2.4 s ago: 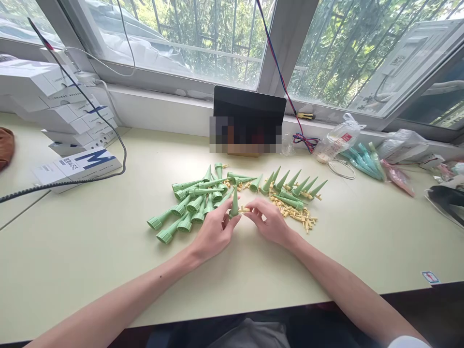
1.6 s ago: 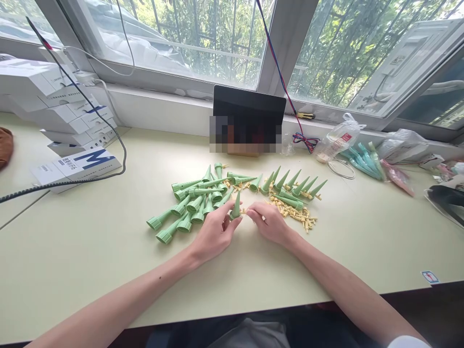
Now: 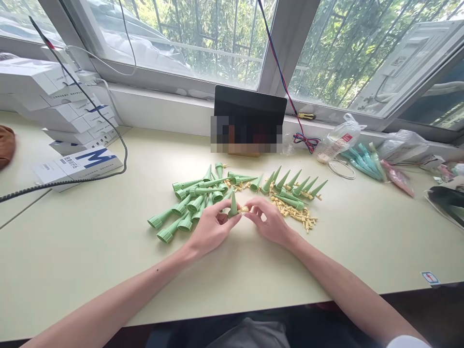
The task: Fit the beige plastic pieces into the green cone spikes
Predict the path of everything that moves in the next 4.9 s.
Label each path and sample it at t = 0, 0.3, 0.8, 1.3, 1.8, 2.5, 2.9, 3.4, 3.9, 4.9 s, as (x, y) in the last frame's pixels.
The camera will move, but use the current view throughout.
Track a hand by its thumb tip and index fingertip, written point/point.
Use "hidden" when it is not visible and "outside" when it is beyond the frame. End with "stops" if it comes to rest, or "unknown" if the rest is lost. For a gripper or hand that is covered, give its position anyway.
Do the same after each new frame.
green cone spike: (233, 206) (234, 207) (235, 210) (236, 208) (233, 205) (237, 209) (234, 206) (234, 206) (236, 211) (237, 218)
small beige plastic piece: (244, 209) (244, 212) (245, 214) (245, 213) (243, 213) (246, 216) (244, 213) (243, 215) (245, 218) (247, 219)
right hand: (246, 214)/(245, 211) (247, 213)/(246, 215) (248, 215)/(248, 221) (249, 211)/(251, 222) (248, 214)/(245, 218) (249, 216)/(258, 225) (247, 214)/(249, 221) (246, 217)/(246, 222) (247, 218)/(253, 226) (248, 218)/(258, 229)

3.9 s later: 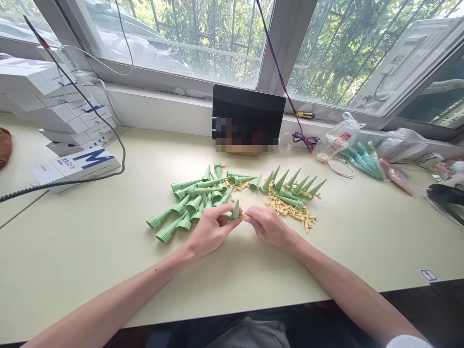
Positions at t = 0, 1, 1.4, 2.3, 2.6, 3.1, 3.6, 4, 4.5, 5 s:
green cone spike: (235, 211) (236, 218) (237, 218) (238, 220) (239, 221) (234, 215) (238, 221) (240, 228) (240, 228) (238, 225)
left hand: (244, 219)/(242, 222) (241, 220)/(245, 220) (242, 221)/(245, 220) (239, 222)/(246, 222) (238, 222)/(246, 222) (241, 218)/(245, 217) (233, 224)/(248, 218) (240, 228)/(250, 231) (239, 229)/(251, 230) (237, 227)/(250, 227)
right hand: (246, 218)/(253, 226) (248, 218)/(257, 228) (247, 218)/(258, 227) (248, 218)/(256, 228) (247, 218)/(257, 227) (247, 216)/(255, 226) (241, 231)/(242, 216) (242, 233)/(240, 228) (242, 230)/(239, 230) (240, 227)/(235, 224)

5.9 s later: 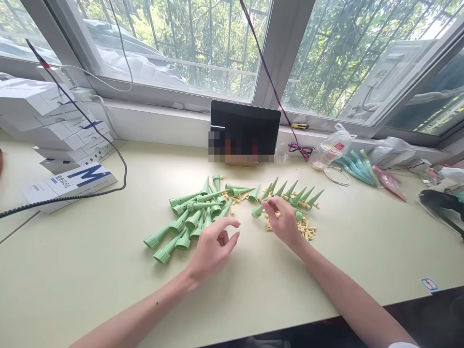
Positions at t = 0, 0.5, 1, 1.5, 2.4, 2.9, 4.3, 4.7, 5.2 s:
green cone spike: (258, 211) (262, 205) (265, 205) (264, 206) (293, 201) (314, 209) (304, 210) (301, 206) hidden
pile of beige plastic pieces: (301, 227) (301, 227) (301, 227) (301, 227) (301, 227) (301, 227) (301, 227) (301, 227) (286, 226)
nested stack of green cones: (298, 215) (298, 215) (298, 215) (298, 215) (298, 215) (298, 215) (298, 215) (298, 215) (283, 208)
right hand: (266, 204)/(264, 208) (270, 198)/(268, 204) (272, 196)/(271, 202) (267, 200)/(271, 207) (298, 194)/(297, 200) (319, 202)/(320, 207) (311, 202)/(311, 206) (308, 198)/(309, 198) (282, 214)/(282, 210)

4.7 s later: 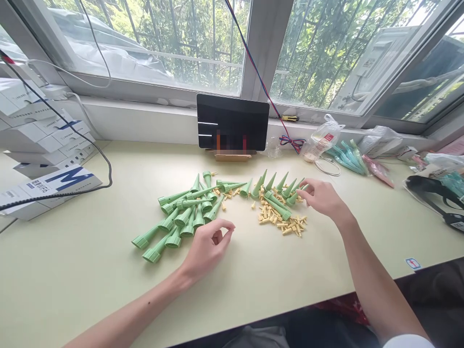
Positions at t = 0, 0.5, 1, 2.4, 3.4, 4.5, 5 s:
pile of beige plastic pieces: (283, 220) (275, 219) (271, 217) (277, 222) (246, 222) (246, 224) (235, 224)
nested stack of green cones: (278, 208) (273, 202) (271, 201) (256, 204) (239, 210) stops
left hand: (230, 232)/(234, 233) (231, 232)/(234, 234) (232, 232)/(235, 234) (233, 232)/(236, 234) (236, 246)/(247, 241) (246, 258)/(256, 262) (244, 259)/(243, 272)
right hand: (299, 191)/(300, 191) (274, 208)/(274, 204) (269, 206)/(271, 194) (250, 219)/(256, 201) (250, 221)/(247, 204) (259, 232)/(259, 208) (238, 227)/(241, 204)

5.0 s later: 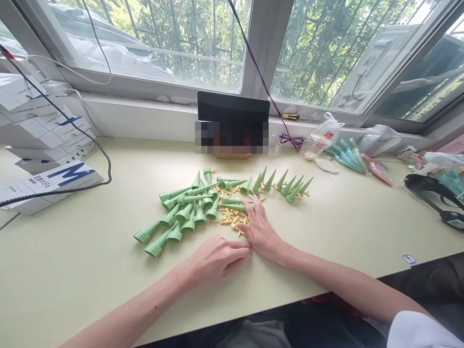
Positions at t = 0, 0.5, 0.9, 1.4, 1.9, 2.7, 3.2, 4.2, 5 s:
green cone spike: (262, 176) (262, 176) (262, 176) (262, 176) (262, 176) (261, 177) (266, 187) (278, 193) (278, 193)
green cone spike: (257, 185) (257, 185) (257, 185) (257, 185) (257, 185) (257, 185) (257, 185) (257, 185) (269, 193)
left hand: (243, 254)/(242, 266) (248, 255)/(254, 256) (248, 255)/(256, 254) (248, 254)/(256, 256) (247, 254)/(256, 256) (245, 254)/(253, 256) (245, 253)/(251, 259) (246, 255)/(257, 256) (247, 256)/(258, 256)
right hand: (238, 223)/(241, 200) (252, 212)/(250, 198) (259, 207)/(257, 193) (256, 220)/(253, 203) (253, 215)/(255, 198) (266, 168)/(262, 166) (273, 174)/(268, 177) (261, 174)/(260, 169) (275, 177)/(279, 186)

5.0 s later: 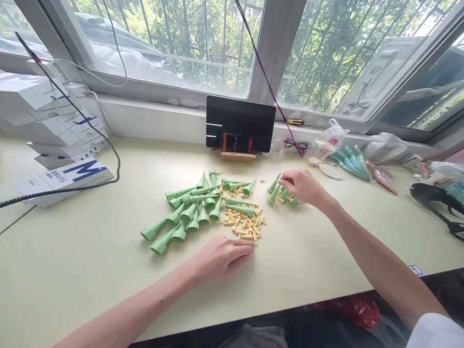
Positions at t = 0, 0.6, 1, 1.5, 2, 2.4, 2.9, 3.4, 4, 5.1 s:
green cone spike: (273, 195) (283, 198) (285, 201) (287, 197) (287, 197) (287, 197) (287, 197) (287, 197) (287, 197) hidden
green cone spike: (248, 189) (248, 189) (248, 189) (248, 189) (247, 190) (243, 197) (243, 203) stops
green cone spike: (212, 178) (212, 178) (212, 178) (212, 178) (212, 178) (212, 178) (212, 178) (212, 178) (220, 183) (231, 191)
left hand: (250, 257)/(261, 257) (250, 257)/(259, 258) (250, 257)/(257, 259) (250, 256)/(257, 258) (249, 256)/(255, 261) (250, 257)/(257, 261) (250, 256)/(255, 262) (248, 257)/(252, 264) (249, 257)/(257, 261) (247, 252)/(252, 250)
right hand: (279, 181)/(283, 189) (292, 184)/(297, 193) (290, 187)/(290, 190) (253, 186)/(252, 176) (245, 177)/(247, 173) (241, 190)/(238, 186) (233, 178)/(230, 177) (210, 169)/(206, 175) (221, 174)/(216, 184) (238, 190)/(234, 192)

